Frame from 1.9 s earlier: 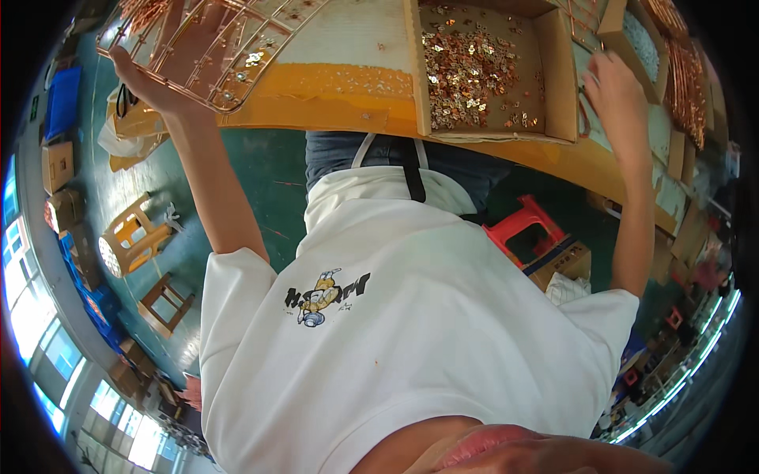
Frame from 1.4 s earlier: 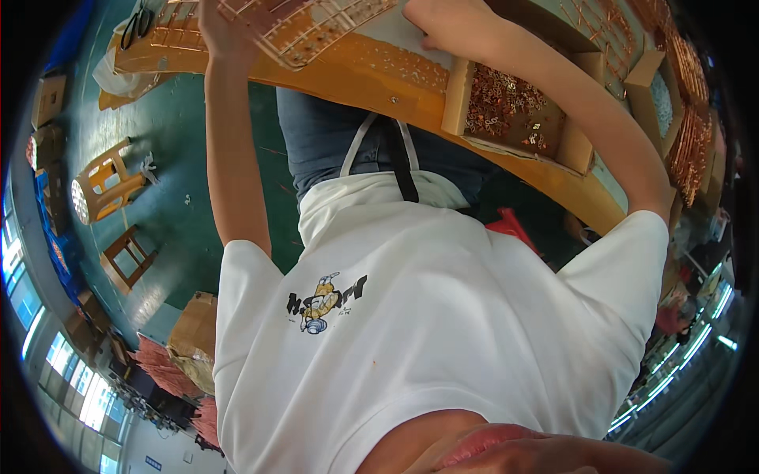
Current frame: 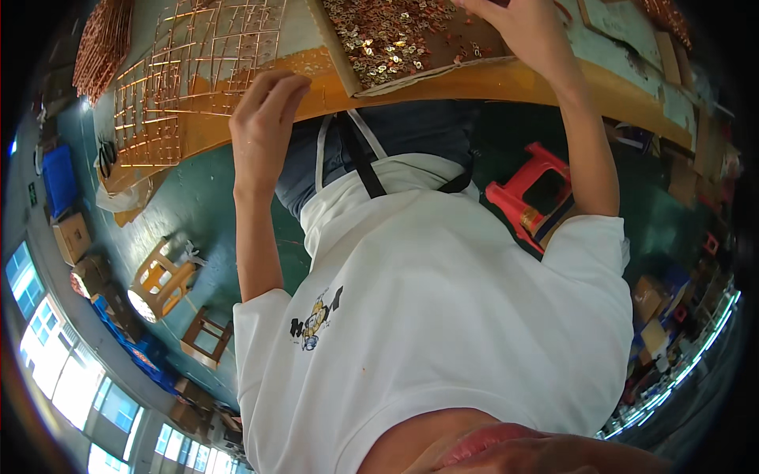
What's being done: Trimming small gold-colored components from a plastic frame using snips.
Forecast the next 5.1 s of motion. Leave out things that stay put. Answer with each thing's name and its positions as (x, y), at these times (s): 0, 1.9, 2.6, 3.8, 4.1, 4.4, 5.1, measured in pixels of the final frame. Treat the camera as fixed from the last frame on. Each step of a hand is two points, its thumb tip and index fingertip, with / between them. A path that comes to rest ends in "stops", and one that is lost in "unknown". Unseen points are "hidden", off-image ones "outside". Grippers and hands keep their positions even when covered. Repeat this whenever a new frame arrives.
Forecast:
cardboard box of gold components: (409, 30) (401, 5) (401, 5) (401, 5) (401, 5) (401, 5) (415, 60)
left hand: (304, 88)/(302, 77) (380, 150)/(371, 145) (279, 248)/(281, 249) (280, 213)/(285, 210) (280, 207)/(284, 208) (277, 208)/(279, 209) (385, 168)/(399, 136)
right hand: outside (359, 131)/(361, 128) (427, 30)/(421, 18) (324, 113)/(325, 114) (327, 132)/(330, 129) (341, 159)/(342, 155) (377, 169)/(377, 164)

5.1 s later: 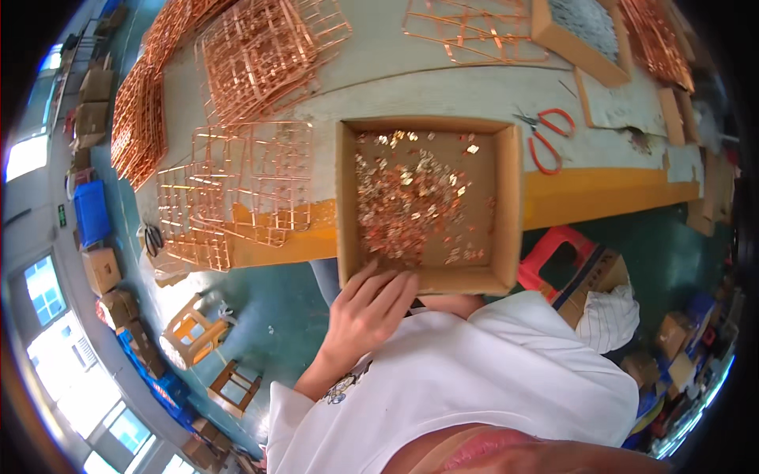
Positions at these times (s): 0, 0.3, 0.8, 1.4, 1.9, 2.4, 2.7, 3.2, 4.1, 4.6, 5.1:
cardboard box of gold components: (427, 204) (424, 224) (422, 153) (404, 147) (404, 147) (404, 147) (404, 147) (404, 147) (404, 147) hidden hidden
left hand: (401, 301)/(412, 278) (398, 315)/(409, 294) (404, 249)/(412, 224) (303, 80)/(305, 71) (309, 63)/(313, 56) (292, 48)/(293, 39) (290, 51)/(293, 36) (255, 47)/(253, 42) (290, 266)/(292, 271) (340, 320)/(335, 322) (330, 314)/(328, 318)
right hand: (403, 261)/(403, 256) (410, 258)/(410, 254) (371, 237)/(371, 231) (380, 211)/(378, 216) (401, 198)/(399, 201) (407, 194)/(407, 194) (406, 196)/(408, 196) (411, 196)/(411, 194) (391, 203)/(394, 202) (362, 239)/(358, 234) (363, 239)/(360, 235)

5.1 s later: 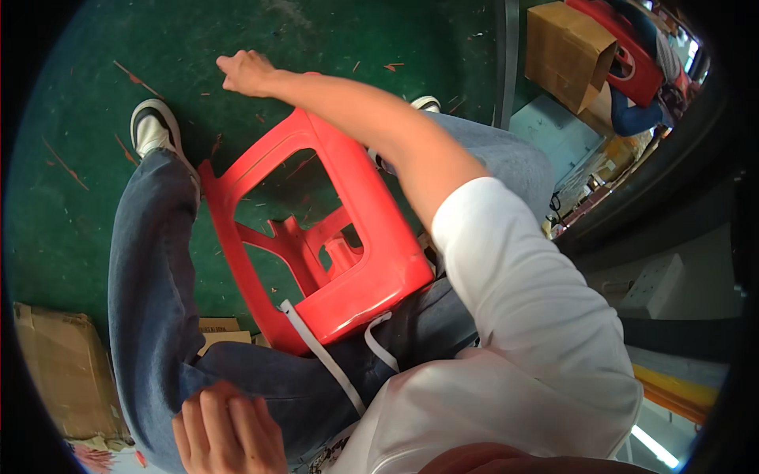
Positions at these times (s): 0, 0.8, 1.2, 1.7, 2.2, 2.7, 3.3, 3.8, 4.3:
left hand: (260, 393)/(246, 404) (261, 381)/(247, 394) (189, 339)/(185, 340) (189, 308)/(186, 311) (185, 336)/(177, 345) (187, 323)/(180, 331) (182, 318)/(178, 326) (188, 322)/(185, 334) (197, 337)/(197, 347)
right hand: (230, 80)/(232, 68) (391, 58)/(390, 65) (308, 37)/(319, 44) (250, 126)/(259, 108) (217, 115)/(221, 114) (224, 110)/(230, 110) (225, 79)/(242, 74) (233, 102)/(242, 94) (222, 90)/(229, 85)

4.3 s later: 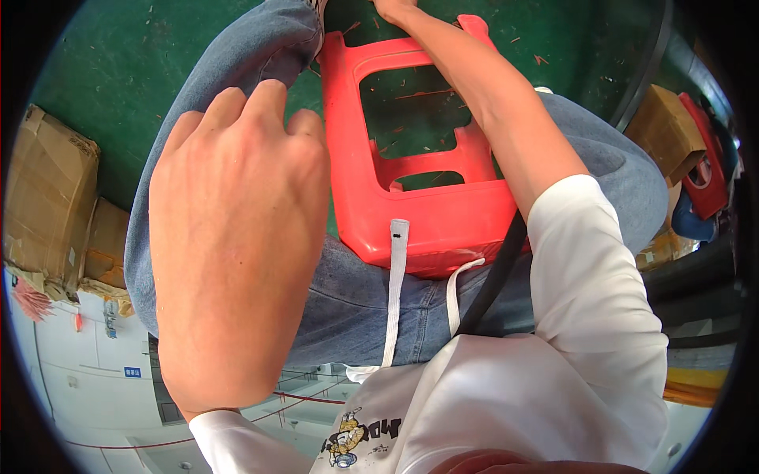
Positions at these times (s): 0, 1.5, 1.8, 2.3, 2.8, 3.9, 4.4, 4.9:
left hand: (292, 150)/(279, 167) (326, 138)/(317, 136) (210, 67)/(196, 68) outside (468, 84)/(488, 78) (576, 376)/(581, 377) (608, 393)/(613, 397) (631, 390)/(637, 392)
right hand: outside (380, 101)/(383, 101) (340, 78)/(341, 77) (456, 121)/(458, 101) (539, 134)/(544, 127) (541, 366)/(527, 358) (606, 397)/(597, 394) (613, 373)/(620, 371)

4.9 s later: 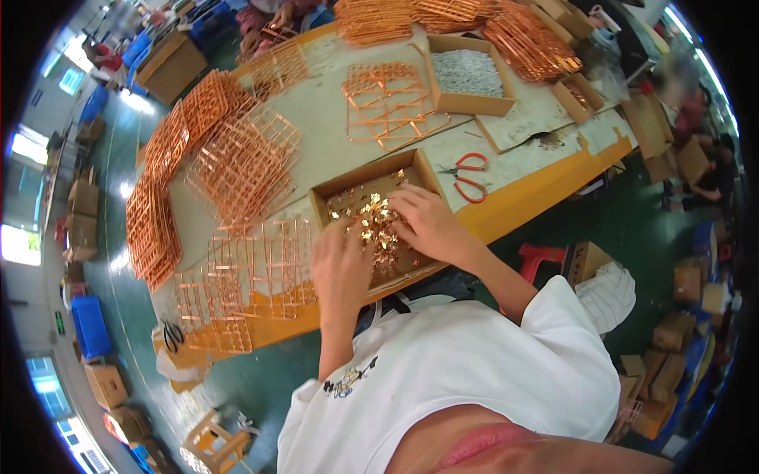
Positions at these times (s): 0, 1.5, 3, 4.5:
copper-colored plastic frame with small components: (263, 270) (234, 284) (388, 179) (325, 158)
left hand: (359, 245)/(353, 232) (236, 327)/(236, 309) (287, 195)/(358, 149) (228, 182)/(307, 117)
right hand: (397, 223)/(393, 207) (264, 241)/(262, 235) (453, 181)/(440, 172) (464, 158)/(467, 143)

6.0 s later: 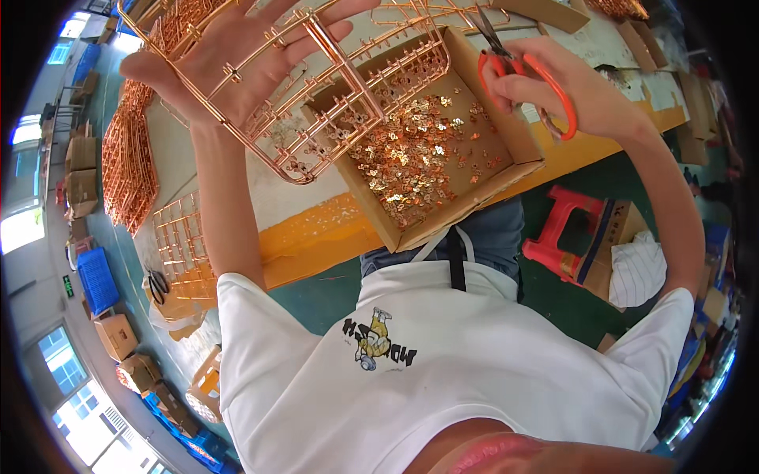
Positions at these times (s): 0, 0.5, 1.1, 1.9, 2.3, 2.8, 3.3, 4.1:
copper-colored plastic frame with small components: (296, 71) (315, 86) (319, 86) (317, 100) (315, 106) (317, 95) (320, 90) (311, 96)
red-handled snips: (519, 77) (511, 103) (517, 114) (502, 109) (510, 111) (498, 66) (488, 68) (520, 92)
left hand: (104, 66)/outside (159, 76)/outside (154, 97)/outside (148, 95)/outside (230, 60)/outside (152, 59)/outside (165, 78)/outside (141, 78)/outside
right hand: (491, 87)/(504, 91) (489, 96)/(519, 100) (496, 114)/(532, 114) (484, 104)/(524, 100) (481, 115)/(540, 111) (444, 71)/(469, 70) (440, 72)/(469, 65) (499, 85)/(533, 78)

